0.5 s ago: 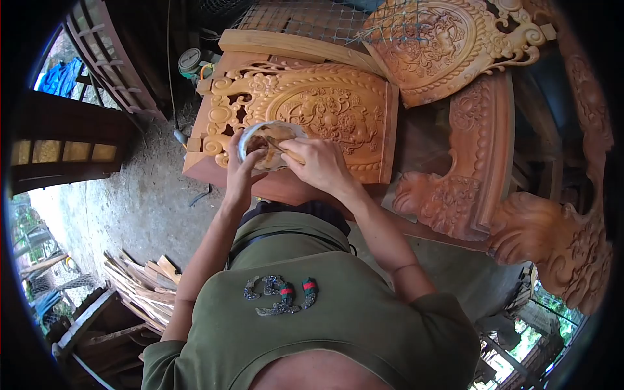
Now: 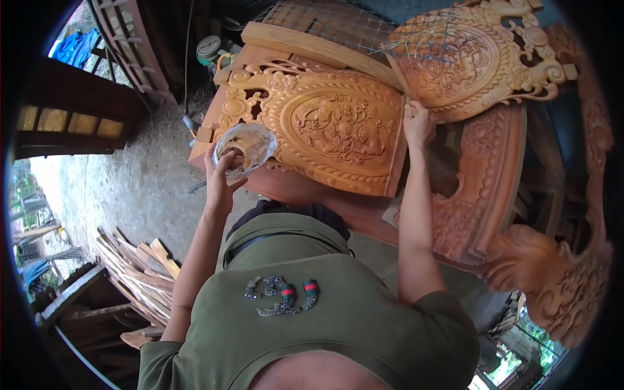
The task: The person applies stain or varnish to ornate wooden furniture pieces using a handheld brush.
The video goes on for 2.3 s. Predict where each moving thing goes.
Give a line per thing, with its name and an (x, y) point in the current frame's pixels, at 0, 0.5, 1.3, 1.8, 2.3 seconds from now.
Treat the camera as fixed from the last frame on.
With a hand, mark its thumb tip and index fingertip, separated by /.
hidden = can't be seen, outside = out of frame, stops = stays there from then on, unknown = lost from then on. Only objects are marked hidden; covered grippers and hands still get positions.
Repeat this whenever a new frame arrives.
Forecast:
clear plastic varnish container: (245, 150) (241, 153) (235, 158) (226, 166) (226, 174)
small wooden-handled brush: (409, 103) (402, 102) (326, 83) (325, 79) (287, 107)
right hand: (407, 104)/(414, 101) (403, 99)/(403, 98) (334, 81)/(334, 76) (316, 83)/(319, 78) (297, 104)/(296, 96)

